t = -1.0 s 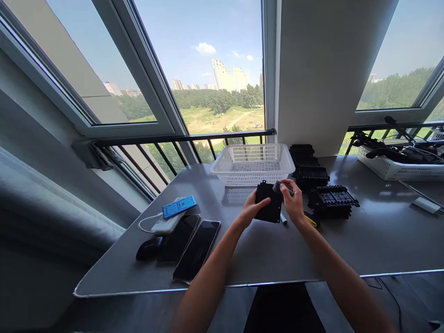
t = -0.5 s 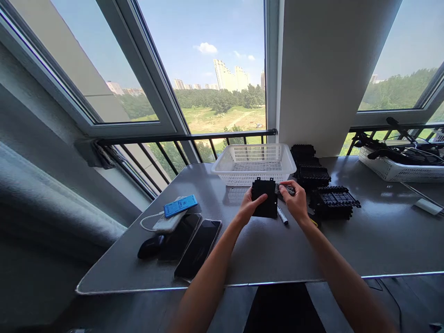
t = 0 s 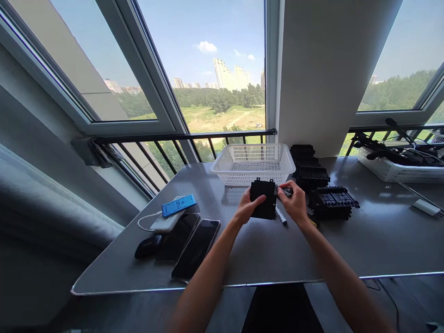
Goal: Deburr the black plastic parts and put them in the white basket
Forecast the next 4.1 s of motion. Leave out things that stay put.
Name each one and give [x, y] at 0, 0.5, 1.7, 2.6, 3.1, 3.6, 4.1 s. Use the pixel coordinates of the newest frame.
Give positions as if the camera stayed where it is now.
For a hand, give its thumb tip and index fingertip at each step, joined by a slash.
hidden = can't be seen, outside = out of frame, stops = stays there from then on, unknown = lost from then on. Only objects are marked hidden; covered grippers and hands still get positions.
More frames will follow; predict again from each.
black plastic part: [263, 199] [259, 195] [260, 198] [252, 187] [258, 191] [264, 182] [257, 180]
gray sandpaper piece: [283, 192] [277, 196] [277, 196] [264, 211] [270, 230] stops
left hand: [267, 196]/[264, 187] [261, 191]/[257, 186] [265, 195]/[261, 189] [247, 192]/[247, 196] [252, 194]/[255, 191] [258, 189]/[256, 184] [253, 188]/[249, 183]
right hand: [279, 189]/[279, 190] [273, 196]/[273, 198] [275, 196]/[274, 196] [261, 210]/[258, 206] [270, 197]/[265, 191] [273, 191]/[272, 186] [276, 204]/[275, 200]

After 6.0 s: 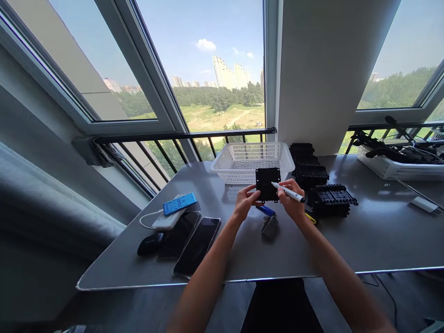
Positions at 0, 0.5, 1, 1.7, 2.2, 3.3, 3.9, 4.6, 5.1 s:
black plastic part: [268, 184] [268, 185] [269, 186] [271, 187] [269, 186] [262, 193] [235, 142] [240, 158] [233, 149]
white marker pen: [288, 191] [285, 194] [288, 190] [284, 185] [292, 185] hidden [273, 204] stops
left hand: [262, 191]/[259, 184] [263, 192]/[260, 185] [263, 193]/[261, 185] [266, 195]/[264, 186] [264, 193]/[262, 186] [250, 183]/[254, 185] [224, 146]/[224, 141] [237, 164]/[237, 164] [237, 157]/[239, 152]
right hand: [278, 189]/[278, 188] [276, 192]/[275, 193] [279, 187]/[278, 185] [280, 186]/[277, 175] [286, 183]/[284, 173] [274, 186]/[270, 189] [249, 147]/[249, 156] [245, 164]/[248, 163] [256, 151]/[255, 151]

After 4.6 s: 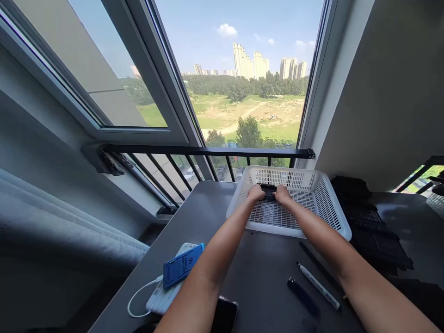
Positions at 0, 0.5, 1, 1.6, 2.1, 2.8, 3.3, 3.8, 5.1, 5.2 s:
black plastic part: [435, 315] [435, 315] [435, 315] [435, 315] [433, 319] [404, 306] [338, 234] [340, 223] [346, 248] [346, 247]
blue deburring knife: [303, 297] [303, 297] [303, 297] [303, 297] [303, 297] [303, 297] [303, 297] [299, 287] [336, 317] [337, 315]
left hand: [262, 196]/[261, 192] [271, 204]/[273, 193] [292, 236]/[293, 228] outside/[298, 306] outside outside/[347, 318] [337, 271]/[319, 233] [332, 256]/[316, 221] [323, 277]/[319, 247] [321, 277]/[317, 245]
right hand: [272, 194]/[275, 192] [298, 200]/[294, 194] outside outside outside outside [349, 278]/[337, 268] [301, 298]/[302, 289] [348, 308]/[341, 326] [346, 303]/[340, 322]

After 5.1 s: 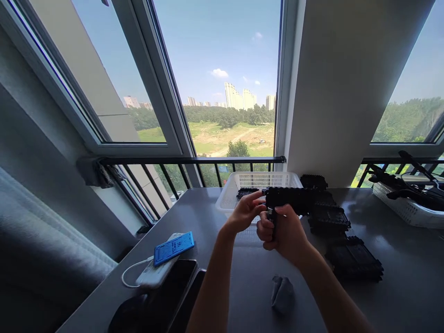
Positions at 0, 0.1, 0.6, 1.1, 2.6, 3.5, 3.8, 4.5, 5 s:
black plastic part: [290, 200] [290, 200] [289, 202] [283, 198] [273, 179] [279, 200] [278, 199] [283, 199] [282, 198]
blue deburring knife: [271, 220] [273, 220] [273, 221] [283, 213] [309, 204] [306, 197] [285, 211] [284, 213] [290, 211]
left hand: [268, 207]/[271, 198] [268, 208]/[269, 197] [268, 210]/[270, 199] [262, 207]/[266, 194] [256, 196]/[256, 179] [271, 203]/[272, 194] [272, 205]/[270, 194] [272, 208]/[270, 201] [272, 207]/[270, 201]
right hand: [275, 210]/[274, 226] [275, 210]/[275, 225] [277, 210]/[278, 224] [285, 204]/[285, 219] [288, 196]/[301, 211] [289, 195]/[299, 197] [284, 197]/[281, 210] [284, 203]/[284, 213] [292, 199]/[290, 208]

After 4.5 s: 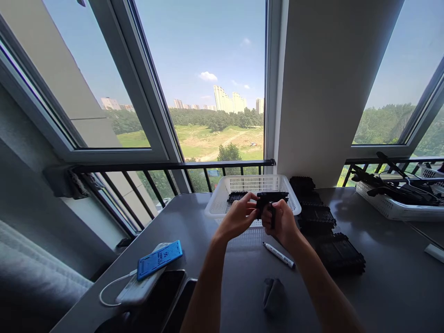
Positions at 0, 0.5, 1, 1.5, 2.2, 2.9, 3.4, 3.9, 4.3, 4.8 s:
black plastic part: [271, 202] [270, 200] [272, 201] [255, 188] [267, 197] [268, 195] [278, 206] [272, 202] [265, 201] [268, 200]
blue deburring knife: [272, 216] [277, 213] [271, 213] [286, 199] [298, 197] [261, 221] [263, 221] [270, 218] [281, 209] [274, 213]
left hand: [261, 211]/[259, 204] [261, 210]/[259, 204] [262, 211]/[261, 204] [255, 198]/[250, 191] [256, 202]/[253, 195] [257, 202]/[253, 195] [261, 207]/[260, 201] [257, 205]/[254, 198] stops
right hand: [273, 205]/[272, 215] [280, 201]/[278, 210] [273, 199]/[271, 212] [271, 198]/[278, 198] [282, 195]/[288, 197] [262, 204]/[259, 220] [264, 209]/[263, 221] [271, 206]/[271, 216] [284, 202]/[282, 211] [277, 204]/[275, 214]

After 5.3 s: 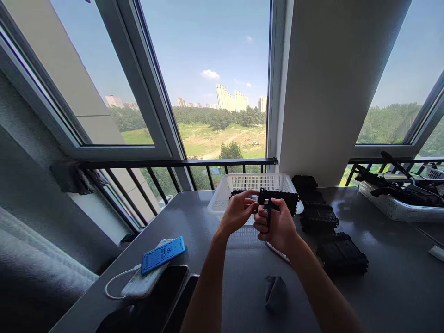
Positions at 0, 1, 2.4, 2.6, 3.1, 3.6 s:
black plastic part: [277, 202] [270, 199] [273, 197] [271, 197] [273, 197] [259, 190]
blue deburring knife: [268, 215] [296, 197] [276, 212] [277, 211] [273, 213] [290, 202]
left hand: [263, 203]/[262, 197] [262, 200]/[260, 189] [264, 209]/[263, 204] [264, 208]/[262, 203] [265, 209]/[263, 204] [256, 195]/[253, 188]
right hand: [271, 200]/[268, 215] [282, 195]/[289, 196] [277, 202]/[275, 210] [279, 201]/[277, 209] [276, 200]/[273, 210] [283, 191]/[285, 200]

